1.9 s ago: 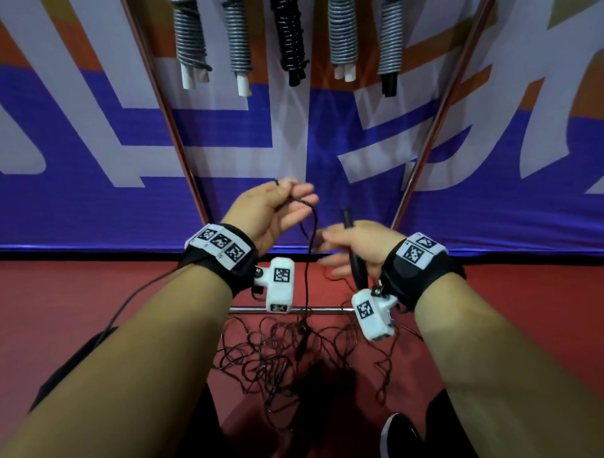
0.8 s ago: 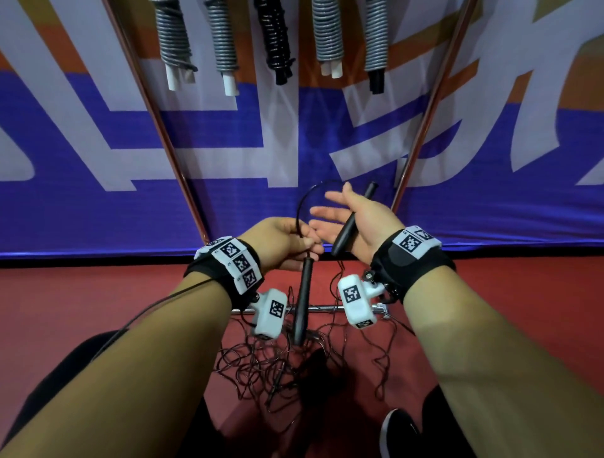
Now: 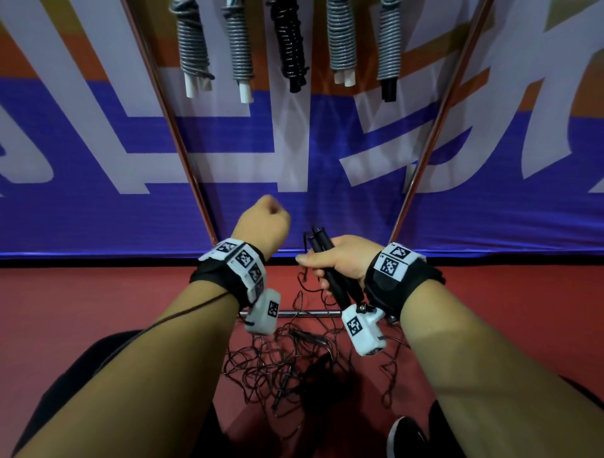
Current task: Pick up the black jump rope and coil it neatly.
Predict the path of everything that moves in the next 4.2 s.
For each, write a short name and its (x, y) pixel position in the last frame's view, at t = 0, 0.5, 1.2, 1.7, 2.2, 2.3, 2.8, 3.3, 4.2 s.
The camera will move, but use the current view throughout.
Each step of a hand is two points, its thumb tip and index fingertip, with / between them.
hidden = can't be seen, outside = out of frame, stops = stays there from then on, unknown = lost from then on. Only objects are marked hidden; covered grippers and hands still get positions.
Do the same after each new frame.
black jump rope: (333, 268) (330, 252) (318, 216) (334, 201) (314, 192) (314, 191) (316, 195) (320, 198) (369, 185)
left hand: (280, 221)/(288, 218) (304, 221)/(319, 220) (283, 197)/(293, 201) (303, 216)/(311, 207) (286, 203)/(290, 195) (290, 203)/(292, 195) (311, 209)/(307, 211) (310, 195)/(306, 188) (321, 255)/(314, 253)
right hand: (295, 262)/(308, 264) (297, 254)/(305, 256) (319, 230)/(324, 231) (327, 219)/(322, 214) (286, 210)/(299, 204) (283, 216)/(294, 203) (304, 223)/(304, 207) (304, 221)/(306, 218) (349, 188)/(344, 180)

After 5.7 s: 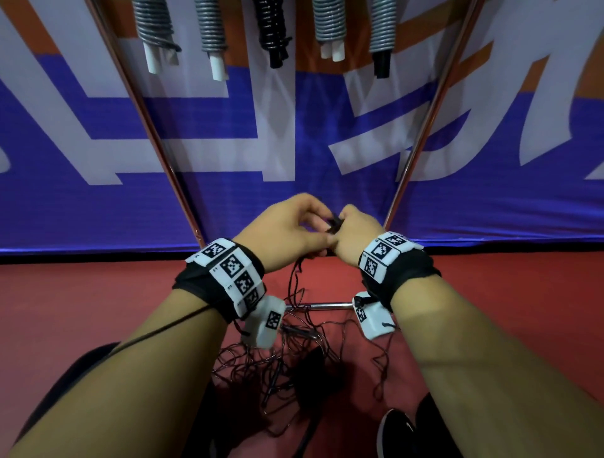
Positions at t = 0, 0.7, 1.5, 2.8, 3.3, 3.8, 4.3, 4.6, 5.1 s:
black jump rope: (335, 225) (309, 210) (325, 224) (322, 202) (305, 266) (306, 270) (321, 251) (318, 256) (322, 259)
left hand: (334, 232)/(328, 222) (316, 195)/(300, 215) (305, 249)/(309, 250) (302, 250)/(310, 258) (292, 247)/(302, 247) (302, 252)/(315, 251) (306, 247)/(325, 237) (303, 260)/(301, 266) (303, 276)/(294, 276)
right hand: (334, 235)/(341, 227) (301, 240)/(311, 213) (334, 244)/(339, 243) (317, 213)/(323, 220) (310, 287)/(323, 295) (320, 296)/(326, 295) (326, 270)/(330, 275) (320, 274)/(328, 275) (333, 275)/(344, 282)

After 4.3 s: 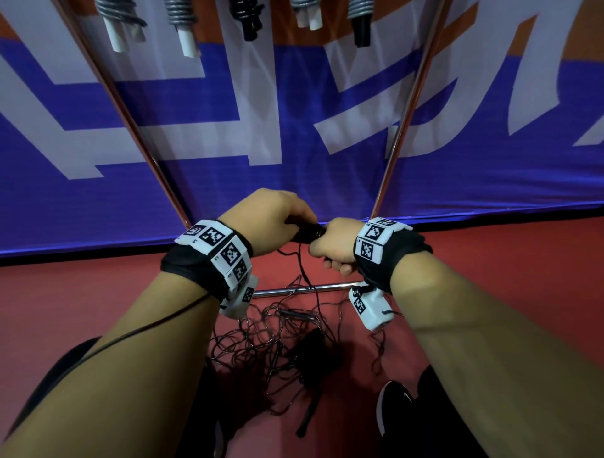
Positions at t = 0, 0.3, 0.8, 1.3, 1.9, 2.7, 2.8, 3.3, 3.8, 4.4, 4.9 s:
black jump rope: (311, 232) (307, 237) (312, 240) (319, 228) (321, 203) (299, 198) (299, 196) (291, 206) (289, 268) (316, 210) (325, 188)
left hand: (295, 228)/(313, 218) (293, 242)/(291, 248) (294, 258)/(284, 259) (301, 238)/(312, 227) (311, 239)/(316, 241) (307, 244)/(301, 250) (307, 243)/(301, 248) (283, 235)/(287, 227) (276, 238)/(282, 230) (295, 236)/(294, 235) (303, 250)/(309, 239)
right hand: (317, 251)/(321, 255) (311, 255)/(319, 256) (324, 255)/(335, 261) (325, 242)/(335, 251) (321, 220)/(328, 231) (283, 202)/(295, 219) (291, 204)/(298, 217) (293, 224)/(303, 233) (302, 285)/(305, 283) (311, 224)/(317, 227) (320, 200)/(320, 207)

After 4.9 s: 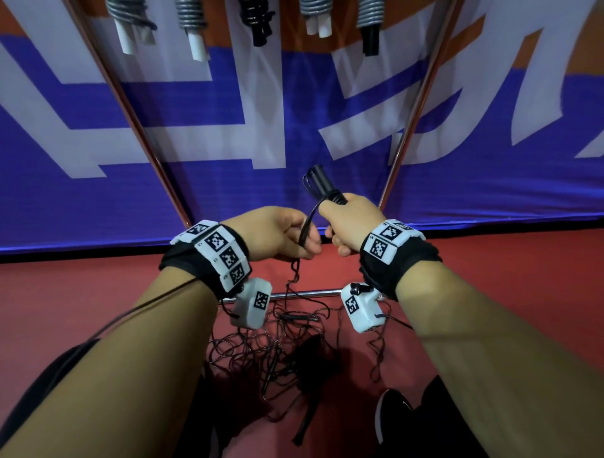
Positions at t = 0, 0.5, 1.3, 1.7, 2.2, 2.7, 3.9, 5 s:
black jump rope: (329, 195) (325, 182) (337, 180) (317, 198) (301, 269) (318, 211) (328, 192) (322, 221)
left hand: (306, 256)/(313, 245) (293, 205)/(289, 221) (304, 209)/(299, 213) (293, 221)/(289, 223) (289, 241)/(301, 236) (296, 235)/(287, 242) (308, 221)/(295, 224) (303, 251)/(303, 245)
right hand: (325, 206)/(324, 213) (312, 172)/(314, 195) (333, 169)/(332, 193) (311, 191)/(315, 215) (298, 278)/(306, 278) (310, 221)/(314, 226) (322, 179)/(324, 198) (319, 227)/(321, 227)

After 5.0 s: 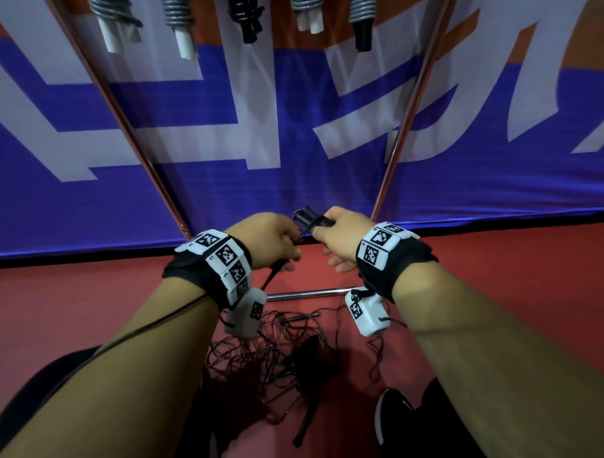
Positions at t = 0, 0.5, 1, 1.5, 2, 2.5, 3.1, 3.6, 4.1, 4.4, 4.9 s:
black jump rope: (318, 222) (321, 210) (329, 206) (317, 238) (306, 254) (323, 211) (320, 216) (338, 206) (328, 226) (322, 264) (316, 245)
left hand: (299, 253)/(299, 246) (305, 211)/(307, 229) (304, 211)/(311, 232) (300, 241)/(303, 236) (296, 239)/(312, 233) (303, 226)/(303, 234) (298, 244)/(304, 242) (310, 239)/(326, 226) (308, 242)/(302, 227) (304, 239)/(307, 232) (301, 237)/(316, 232)
right hand: (314, 227)/(317, 227) (318, 211)/(320, 221) (318, 193)/(319, 210) (302, 226)/(302, 249) (307, 259)/(311, 258) (320, 220)/(327, 223) (316, 216)/(322, 225) (328, 183)/(328, 201) (312, 207)/(313, 229) (303, 255)/(318, 278) (312, 245)/(321, 248)

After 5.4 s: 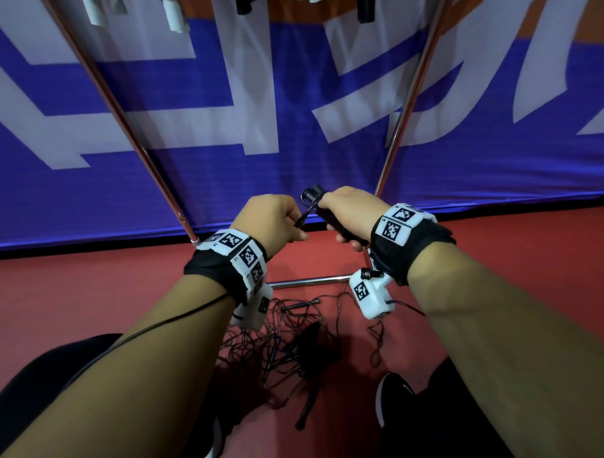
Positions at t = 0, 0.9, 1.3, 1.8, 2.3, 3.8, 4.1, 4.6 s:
black jump rope: (326, 212) (347, 180) (321, 192) (313, 201) (332, 199) (320, 220) (328, 208) (324, 205)
left hand: (306, 237)/(296, 226) (282, 240)/(286, 222) (308, 217)/(311, 223) (307, 224)/(289, 220) (311, 189)/(305, 208) (298, 231)/(303, 213) (317, 222)/(305, 236) (318, 242)/(304, 229)
right hand: (319, 197)/(323, 209) (337, 174)/(346, 187) (312, 188)/(318, 191) (310, 188)/(320, 201) (324, 159)/(319, 189) (314, 224)/(333, 229) (321, 213)/(338, 219) (318, 211)/(323, 211)

